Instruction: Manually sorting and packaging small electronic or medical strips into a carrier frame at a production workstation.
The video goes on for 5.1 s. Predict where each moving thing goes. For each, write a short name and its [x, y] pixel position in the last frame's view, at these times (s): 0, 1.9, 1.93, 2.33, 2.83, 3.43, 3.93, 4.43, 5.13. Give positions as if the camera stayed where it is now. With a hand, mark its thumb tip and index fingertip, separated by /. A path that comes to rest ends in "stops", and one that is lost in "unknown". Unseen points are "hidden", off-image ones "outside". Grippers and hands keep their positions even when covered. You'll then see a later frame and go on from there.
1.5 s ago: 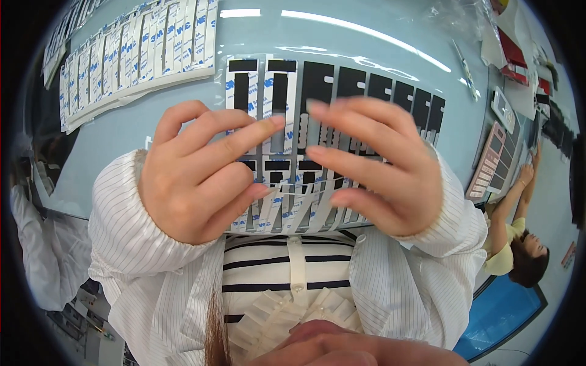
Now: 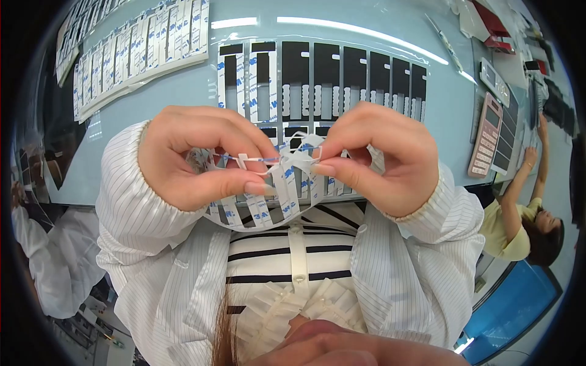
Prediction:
white 3M adhesive backing sheet: [275, 192] [307, 191] [307, 191] [306, 192] [305, 193] [305, 192] [305, 195] [289, 196] [298, 193]
white 3M adhesive frame strip: [305, 169] [302, 88] [302, 88] [301, 88] [300, 90] [299, 88] [296, 88] [276, 82] [287, 83]
left hand: [256, 188]/[253, 173] [264, 180]/[242, 169] [263, 179]/[241, 169] [259, 184]/[243, 169] [260, 183]/[240, 170] [265, 179]/[239, 169] [264, 175]/[237, 174] [248, 174]/[221, 173] [254, 171]/[234, 169]
right hand: [326, 173]/[319, 153] [321, 69]/[315, 59] [321, 68]/[315, 58] [320, 70]/[314, 60] [324, 69]/[320, 59] [322, 69]/[318, 59] [322, 70]/[318, 58] [306, 61]/[303, 51] [312, 61]/[312, 54]

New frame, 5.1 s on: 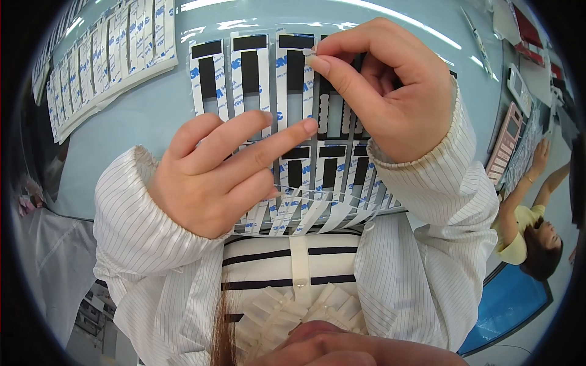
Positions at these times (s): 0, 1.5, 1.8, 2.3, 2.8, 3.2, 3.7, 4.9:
white 3M adhesive backing sheet: [304, 212] [309, 209] [309, 209] [310, 209] [305, 204] [297, 232] [283, 221] [319, 205]
white 3M adhesive frame strip: hidden hidden hidden hidden hidden [319, 227] [313, 202] [419, 109]
left hand: [255, 186]/[234, 190] [258, 186]/[247, 180] [257, 186]/[250, 178] [256, 181]/[245, 178] [239, 174]/[224, 171] [256, 212]/[250, 199] [250, 211]/[236, 201] [282, 179]/[258, 176]
right hand: [326, 63]/[327, 55] [305, 143]/[286, 69] [303, 114]/[291, 35] [321, 177]/[317, 85] [359, 177]/[356, 165] [302, 201]/[296, 193] [337, 194]/[326, 174] [472, 97]/[468, 78]

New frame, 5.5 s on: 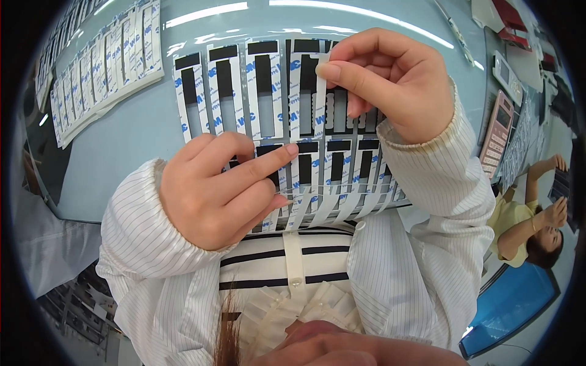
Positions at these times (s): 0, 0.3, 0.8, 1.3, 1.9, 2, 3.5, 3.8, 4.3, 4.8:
left hand: [263, 196]/[252, 184] [260, 198]/[247, 193] [259, 198]/[246, 194] [257, 198]/[244, 195] [262, 198]/[243, 194] [262, 197]/[242, 194] [259, 187]/[248, 190] [254, 181]/[243, 186] [257, 178]/[241, 183] [260, 184]/[252, 177]
right hand: [325, 74]/[323, 61] [333, 75]/[330, 61] [331, 74]/[328, 59] [330, 75]/[328, 60] [341, 114]/[336, 99] [346, 131]/[334, 109] [327, 75]/[332, 66] [326, 70]/[332, 61] [328, 69]/[334, 58] [307, 170]/[297, 92]

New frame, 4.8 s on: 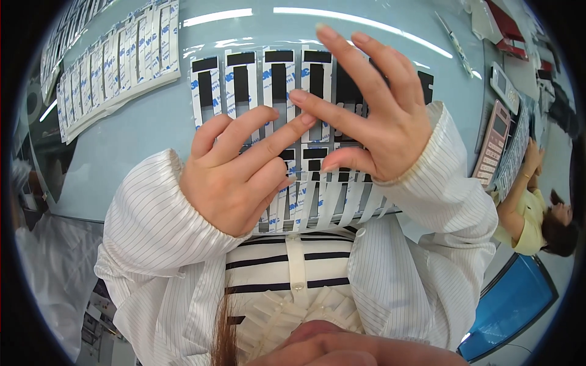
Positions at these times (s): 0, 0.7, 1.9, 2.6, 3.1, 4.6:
white 3M adhesive backing sheet: [313, 203] [325, 206] [319, 187] [325, 195] [329, 200] [334, 204]
left hand: [268, 183]/[262, 175] [284, 181]/[272, 179] [305, 169]/[305, 150] [299, 180]/[300, 161] [306, 185]/[301, 172] [314, 213]/[292, 211]
right hand: [317, 168]/[306, 95] [330, 142]/[319, 55] [351, 184]/[338, 99] [343, 177]/[339, 86] [346, 177]/[339, 84] [332, 169]/[319, 88]

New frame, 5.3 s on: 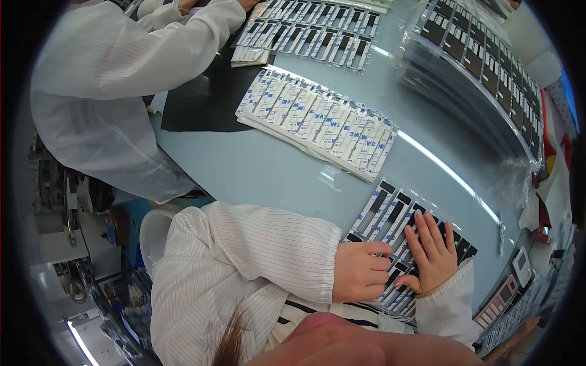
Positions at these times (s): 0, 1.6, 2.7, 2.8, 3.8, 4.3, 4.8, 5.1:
white 3M adhesive backing sheet: [389, 297] [389, 303] [363, 323] [363, 324] [379, 308] [397, 297] stops
white 3M adhesive frame strip: hidden hidden [377, 329] [377, 330] [386, 327] [456, 320] [427, 242] [425, 243]
left hand: [373, 295]/[364, 285] [384, 296]/[376, 285] [360, 320]/[363, 309] [360, 318]/[363, 307] [383, 292]/[372, 281] [400, 279]/[383, 268] [369, 284]/[373, 277] [362, 278]/[370, 272]
right hand: [388, 285]/[412, 227] [431, 285]/[439, 238] [385, 311]/[380, 301] [394, 309]/[390, 298] [392, 336]/[393, 338] [497, 316]/[502, 304] [443, 236]/[443, 228] [439, 238]/[441, 230]

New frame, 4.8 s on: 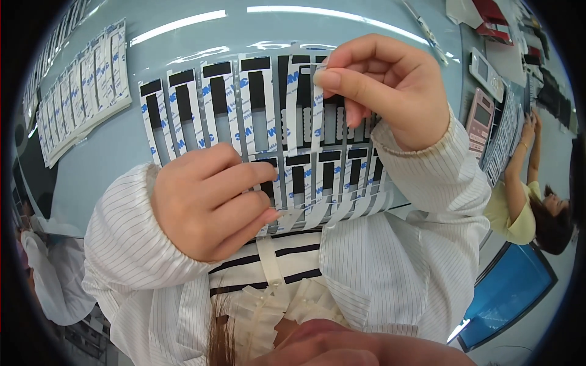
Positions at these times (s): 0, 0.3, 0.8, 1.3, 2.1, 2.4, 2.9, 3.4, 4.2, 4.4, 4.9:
white 3M adhesive backing sheet: [307, 216] [310, 207] [317, 209] [322, 209] [320, 206] [322, 208] [326, 215] [325, 214] [322, 209] [320, 207] [317, 197]
left hand: [260, 209]/[250, 202] [248, 205]/[243, 196] [253, 209]/[245, 197] [257, 207]/[248, 197] [266, 207]/[246, 202] [261, 204]/[245, 201] [266, 198]/[248, 204] [266, 201]/[252, 205] [252, 198]/[242, 197] [255, 191]/[241, 192] [254, 181]/[238, 181]
right hand: [327, 79]/[323, 67] [325, 86]/[324, 71] [334, 90]/[334, 75] [341, 89]/[341, 74] [332, 87]/[330, 78] [338, 80]/[335, 73] [339, 87]/[335, 79] [343, 89]/[342, 75] [340, 82]/[339, 71] [339, 84]/[338, 70] [342, 80]/[342, 71]

